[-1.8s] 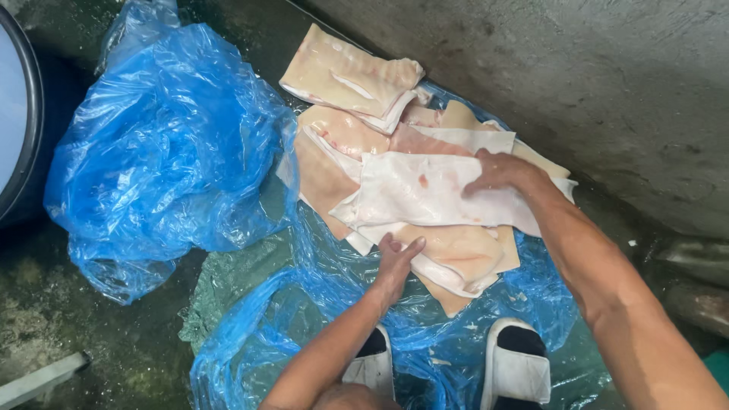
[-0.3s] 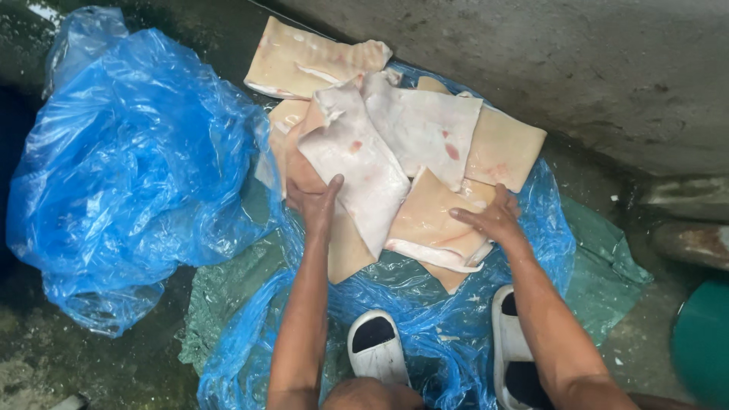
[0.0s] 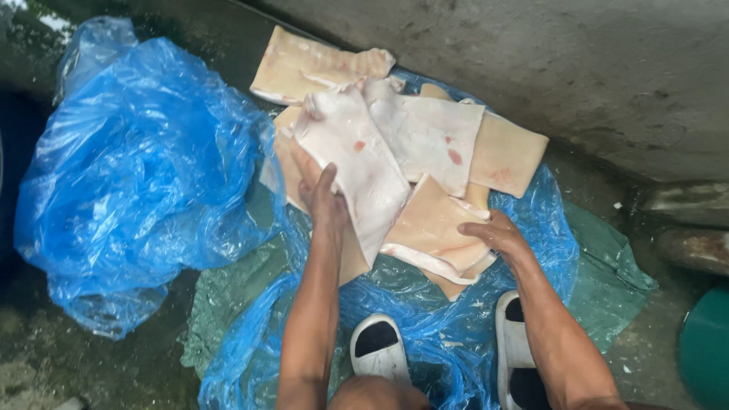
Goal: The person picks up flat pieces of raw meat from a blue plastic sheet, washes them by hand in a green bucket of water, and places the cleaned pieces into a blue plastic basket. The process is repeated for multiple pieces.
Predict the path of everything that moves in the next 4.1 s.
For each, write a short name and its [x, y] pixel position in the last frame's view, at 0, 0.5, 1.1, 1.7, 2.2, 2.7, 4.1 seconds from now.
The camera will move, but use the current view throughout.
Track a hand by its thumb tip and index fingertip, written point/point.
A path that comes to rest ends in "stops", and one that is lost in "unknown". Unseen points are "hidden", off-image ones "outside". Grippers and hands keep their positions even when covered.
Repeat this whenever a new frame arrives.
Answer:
white fatty pork skin piece: [359, 171] [351, 201] hidden hidden hidden hidden hidden
folded tan pork skin piece: [439, 230] [460, 250] [422, 227] [418, 178] [418, 178] hidden hidden
pinkish pork skin piece: [308, 171] [293, 217] [216, 286] [286, 207] [378, 202] [350, 190] [380, 250]
large pale pork skin piece: [507, 156] [507, 156] [507, 156] [481, 151] [481, 149] [453, 186] [354, 198]
left hand: [332, 169]/[301, 175] [275, 233]/[261, 201] [224, 307]/[200, 226] [277, 241]/[264, 189] [341, 219]/[292, 216] [307, 209]/[312, 209] [339, 233]/[344, 224]
right hand: [460, 229]/[474, 217] [488, 248]/[473, 215] [493, 203]/[456, 158] [478, 174]/[517, 146] [506, 156]/[508, 134] [509, 192]/[484, 116] [393, 205]/[380, 194]

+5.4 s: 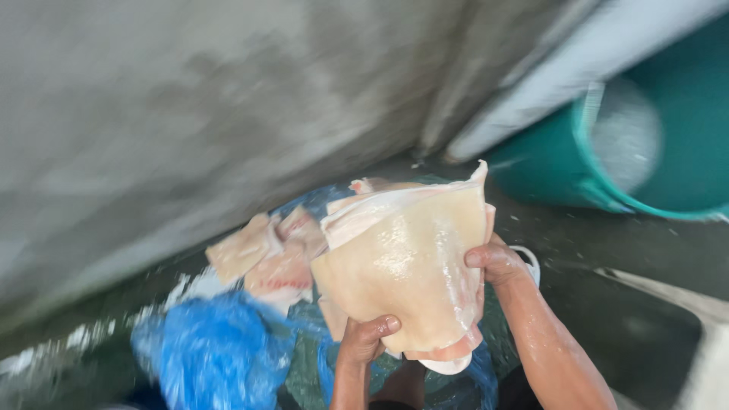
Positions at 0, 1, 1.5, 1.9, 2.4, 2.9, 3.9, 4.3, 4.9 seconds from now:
pinkish pork skin piece: [447, 347] [694, 147] hidden hidden hidden hidden hidden hidden hidden
large pale pork skin piece: [404, 268] [685, 91] [649, 101] [607, 95] [648, 82] [648, 82] hidden hidden hidden
pork skin piece stamped 2: [391, 262] [391, 262] [391, 262] [391, 262] [391, 262] [391, 262] [391, 262] [414, 278] [421, 280]
small folded pork skin piece: [370, 298] [370, 298] [370, 298] [370, 298] [370, 298] [370, 298] [370, 298] [409, 315] [412, 314]
left hand: [395, 320]/[390, 279] [666, 117]/[646, 111] [623, 114]/[604, 116] [589, 117]/[576, 122] [691, 99]/[674, 62] [660, 146]/[634, 113] [408, 299]/[379, 299] [408, 312]/[378, 321] [407, 314]/[402, 307]
right hand: [471, 254]/[443, 217] outside/[727, 85] [700, 100]/[706, 90] [656, 109]/[657, 104] [682, 93]/[693, 82] [643, 145]/[657, 124] [419, 287]/[415, 251] [409, 279]/[403, 246] [421, 274]/[413, 263]

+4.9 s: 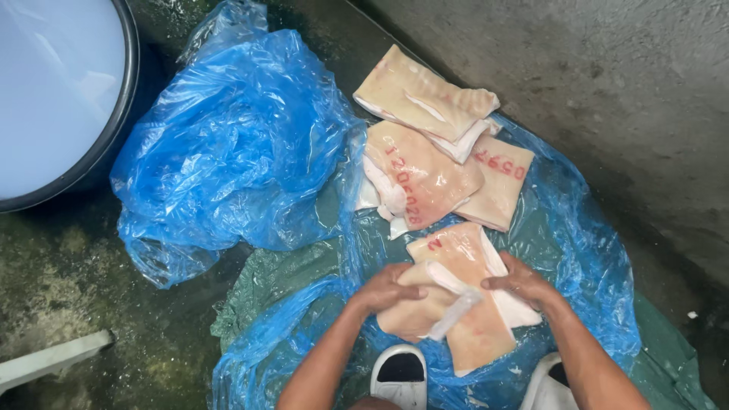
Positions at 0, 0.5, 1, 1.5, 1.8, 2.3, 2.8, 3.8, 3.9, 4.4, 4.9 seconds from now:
long pork skin piece stamped 22086: [424, 100] [424, 100] [424, 100] [420, 86] [421, 79] [427, 162] [426, 159] [431, 211] [438, 153] [453, 150] hidden
pork skin piece stamped 2: [473, 290] [520, 294] [431, 173] [402, 163] [406, 165] [373, 147] [372, 141] [379, 196] [378, 195] [362, 184] [363, 178]
small folded pork skin piece: [424, 303] [428, 167] [396, 218] hidden hidden hidden hidden hidden hidden hidden hidden
pork skin piece stamped 05971: [498, 182] [498, 182] [498, 182] [498, 182] [498, 182] [498, 182] [499, 200] [546, 272] [486, 241] [423, 216] [421, 213]
pork skin piece stamped 1205020: [419, 177] [419, 177] [429, 174] [439, 170] [439, 177] [467, 167] [466, 173] hidden hidden [475, 257] [479, 256]
pork skin piece stamped 84: [467, 139] [467, 139] [467, 139] [467, 139] [467, 139] [467, 139] [467, 139] [467, 139] [467, 139] [496, 154] [477, 119]
left hand: [423, 296]/[425, 281] [410, 175]/[395, 170] [375, 198]/[367, 193] [402, 192]/[382, 181] [401, 195]/[384, 183] [386, 190]/[392, 182] [399, 188]/[381, 173] [372, 244]/[397, 240] [362, 243]/[397, 239] [398, 249]/[390, 238] [396, 250]/[389, 238]
right hand: [485, 287]/[487, 266] [543, 290]/[530, 258] [460, 147]/[462, 132] [448, 129]/[454, 107] [449, 81]/[454, 72] [439, 218]/[434, 195] [502, 187]/[513, 174] [624, 337]/[575, 287] [568, 281]/[529, 243] [493, 155]/[522, 150] [483, 188]/[483, 154]

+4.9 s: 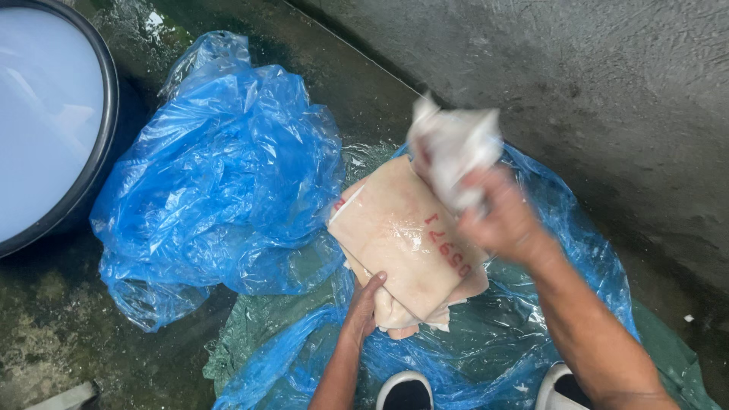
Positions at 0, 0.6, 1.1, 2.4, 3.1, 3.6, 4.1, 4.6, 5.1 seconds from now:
pork skin piece stamped 05971: [404, 237] [365, 223] [361, 205] hidden hidden hidden hidden hidden hidden
pork skin piece stamped 84: [456, 148] [419, 227] [418, 225] hidden hidden hidden hidden outside outside
left hand: [383, 278]/[374, 265] [385, 267]/[368, 261] [377, 259]/[365, 247] unknown
right hand: [467, 213]/[463, 180] [439, 212]/[445, 201] [444, 220]/[442, 198] outside unknown

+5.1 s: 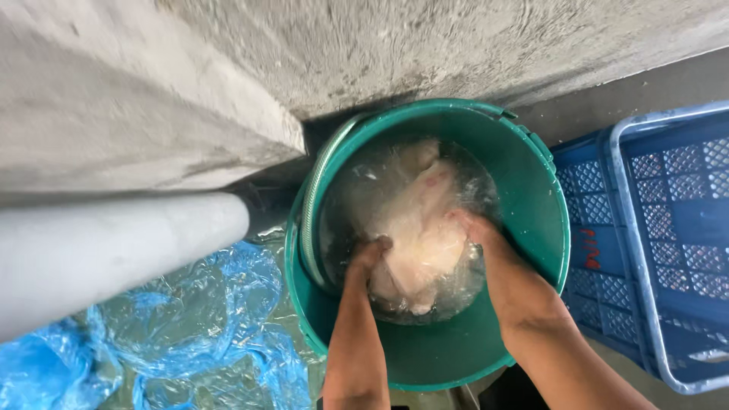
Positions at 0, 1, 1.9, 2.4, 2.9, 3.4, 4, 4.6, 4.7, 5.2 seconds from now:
long pork skin piece stamped 22086: hidden hidden hidden [443, 183] [453, 193] [450, 189] [443, 197] [437, 198] [431, 175] [457, 202]
pork skin piece stamped 84: [419, 231] [447, 171] [446, 195] hidden hidden hidden hidden hidden hidden hidden
left hand: [388, 243]/[382, 242] [435, 188]/[424, 171] [435, 188]/[417, 176] [410, 176]/[406, 181] [427, 177]/[424, 181] [434, 183]/[428, 186] [410, 174]/[405, 179] [407, 164]/[405, 170] [402, 159]/[400, 165] [406, 162]/[396, 168]
right hand: [449, 212]/[447, 216] [455, 160]/[456, 147] [452, 163]/[456, 150] [437, 222]/[426, 206] [408, 165]/[409, 157] [427, 153]/[427, 152] [417, 158]/[413, 170] [415, 149]/[412, 138] [428, 136]/[435, 124] [444, 193]/[433, 168]

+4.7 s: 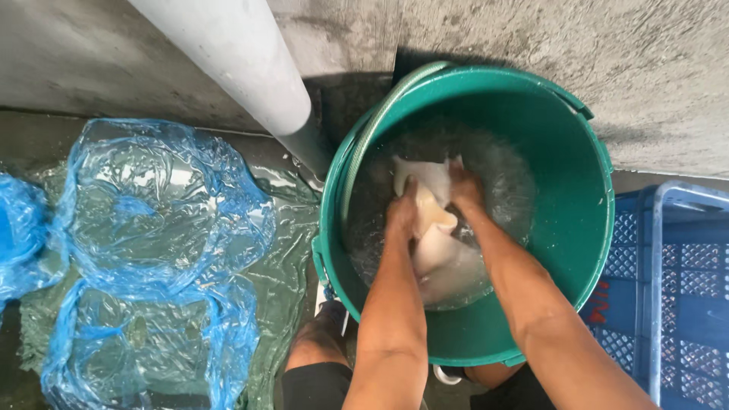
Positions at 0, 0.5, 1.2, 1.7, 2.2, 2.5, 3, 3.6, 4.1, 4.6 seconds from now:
long pork skin piece stamped 22086: [431, 211] [443, 251] [427, 242] [442, 247] [464, 206] [502, 182] [337, 156] [335, 166] [320, 177] [320, 177]
left hand: [410, 180]/[405, 185] [413, 185]/[400, 186] [401, 182]/[413, 178] [435, 216]/[426, 206] [520, 297]/[470, 231] [522, 305]/[507, 272] [352, 229]/[343, 231] [342, 220]/[307, 197] [421, 259]/[409, 215] [402, 208]/[374, 208]
right hand: [447, 170]/[460, 162] [434, 236]/[436, 205] [396, 204]/[402, 175] [429, 161]/[423, 169] [502, 218]/[462, 170] [575, 212]/[518, 117] [332, 146]/[327, 90] [371, 161]/[377, 141] [396, 235]/[403, 217] [459, 206]/[451, 196]

